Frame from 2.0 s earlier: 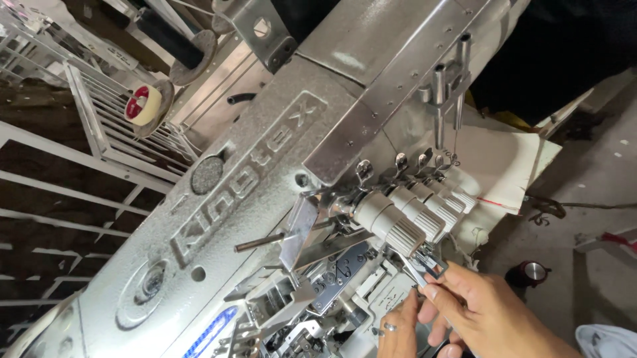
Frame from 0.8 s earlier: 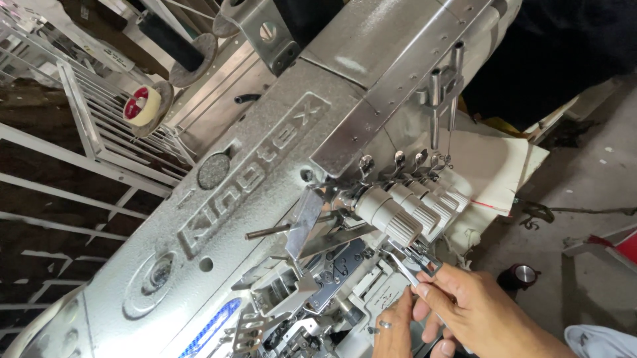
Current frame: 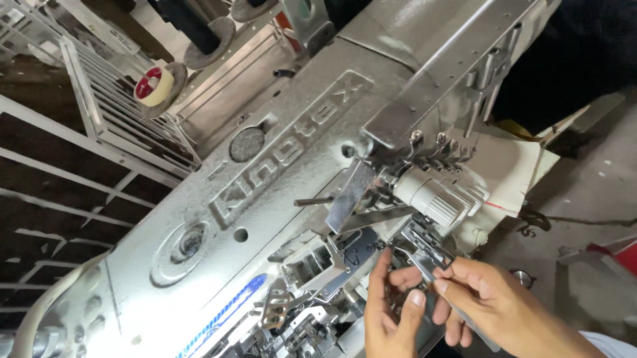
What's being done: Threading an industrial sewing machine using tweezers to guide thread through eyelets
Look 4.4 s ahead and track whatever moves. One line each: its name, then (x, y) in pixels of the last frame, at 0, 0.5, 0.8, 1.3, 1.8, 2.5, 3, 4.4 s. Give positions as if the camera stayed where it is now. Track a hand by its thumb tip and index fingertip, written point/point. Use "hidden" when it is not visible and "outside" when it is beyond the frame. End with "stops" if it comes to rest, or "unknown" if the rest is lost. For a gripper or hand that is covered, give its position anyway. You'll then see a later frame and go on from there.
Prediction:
metal tweezers: (440, 288) (435, 287) (434, 286) (432, 284) (431, 285) (429, 285) (433, 291) (433, 300)
left hand: (419, 293)/(386, 252) (429, 316)/(395, 268) (432, 316)/(399, 267) (428, 315)/(398, 266) (428, 316)/(397, 266) (426, 332)/(395, 278) outside/(386, 301) outside/(370, 322)
right hand: (434, 284)/(433, 300) (428, 282)/(427, 291) (428, 278)/(420, 285) (425, 279)/(424, 288) (424, 280)/(426, 292) (426, 285)/(427, 293) (425, 286)/(426, 293) (422, 293)/(422, 300)

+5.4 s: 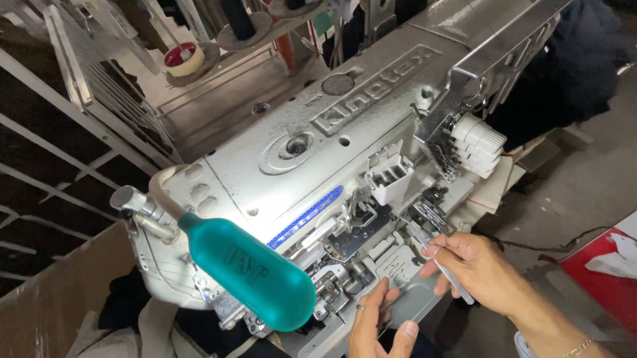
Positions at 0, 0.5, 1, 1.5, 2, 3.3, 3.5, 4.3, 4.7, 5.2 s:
metal tweezers: (439, 260) (443, 288) (445, 303) (456, 303) (463, 264) (433, 256) (429, 252) (439, 254) (435, 260) (436, 266)
left hand: (412, 321)/(387, 278) (404, 306)/(382, 268) (400, 272)/(407, 277) (394, 281)/(402, 289) (404, 306)/(407, 303) (395, 324)/(396, 321) (397, 325)/(397, 321) (397, 327)/(397, 320) (394, 303)/(376, 277) (409, 274)/(388, 265)
right hand: (428, 249)/(422, 259) (427, 280)/(429, 294) (441, 304)/(444, 316) (452, 302)/(455, 311) (468, 269)/(467, 266) (435, 251)/(438, 242) (431, 252)/(439, 245) (452, 246)/(462, 257) (437, 261)/(453, 276) (441, 269)/(455, 286)

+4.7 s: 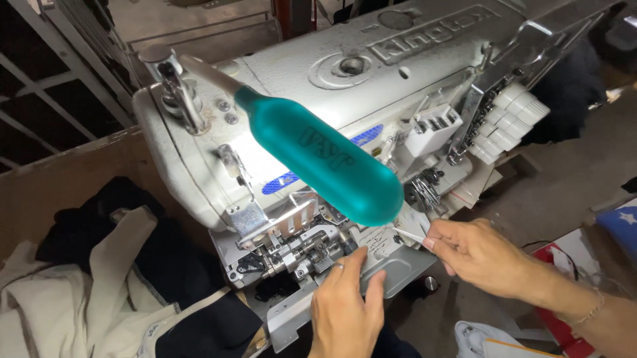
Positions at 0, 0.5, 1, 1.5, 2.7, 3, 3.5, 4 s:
metal tweezers: (423, 241) (425, 245) (422, 248) (396, 267) (385, 272) (384, 272) (388, 265) (393, 235)
left hand: (379, 274)/(364, 247) (397, 249)/(376, 239) (388, 241)/(388, 249) (357, 256)/(357, 259) (352, 249)/(353, 253) (351, 249)/(352, 253) (367, 257)/(337, 225) (322, 283)/(317, 270)
right hand: (426, 242)/(438, 258) (430, 248)/(440, 266) (429, 252)/(439, 268) (400, 267)/(413, 289) (391, 278)/(395, 291) (389, 278)/(394, 293) (392, 270)/(397, 285) (396, 241)/(398, 252)

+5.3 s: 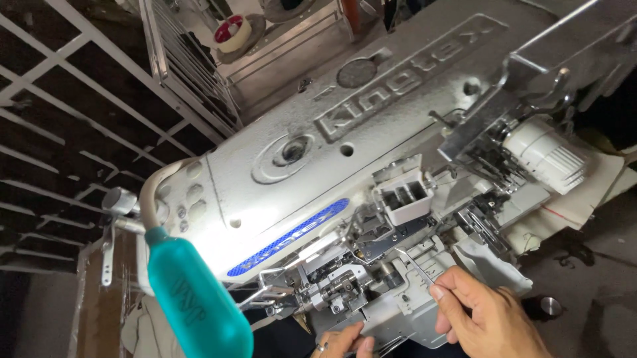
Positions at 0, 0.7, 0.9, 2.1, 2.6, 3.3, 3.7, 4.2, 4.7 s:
metal tweezers: (430, 281) (431, 282) (432, 283) (432, 286) (432, 289) (431, 292) (431, 293) (430, 297) (404, 273)
left hand: (369, 336)/(364, 321) (366, 337)/(359, 326) (368, 337)/(359, 326) (377, 341)/(370, 326) (377, 341)/(369, 326) (378, 341)/(372, 327) (374, 344)/(369, 331) (357, 351)/(355, 339) outside/(201, 357)
right hand: (436, 292)/(441, 305) (437, 291)/(444, 304) (438, 291)/(445, 306) (439, 298)/(443, 302) (438, 301)/(440, 302) (436, 303)/(446, 313) (439, 304)/(444, 312) (442, 306)/(441, 309) (422, 275)/(398, 261)

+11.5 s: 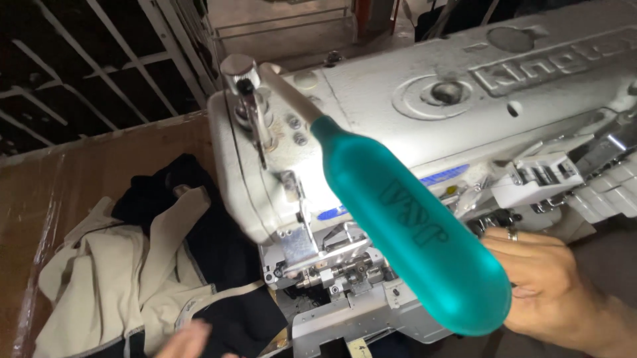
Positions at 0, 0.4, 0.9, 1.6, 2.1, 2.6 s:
metal tweezers: hidden (476, 307) (387, 346) (384, 344) (389, 341) (379, 333)
right hand: (472, 272)/(517, 295) (479, 303)/(473, 299) (422, 218)/(393, 217) (400, 213)/(359, 210) (364, 215)/(346, 201) (372, 201)/(362, 169)

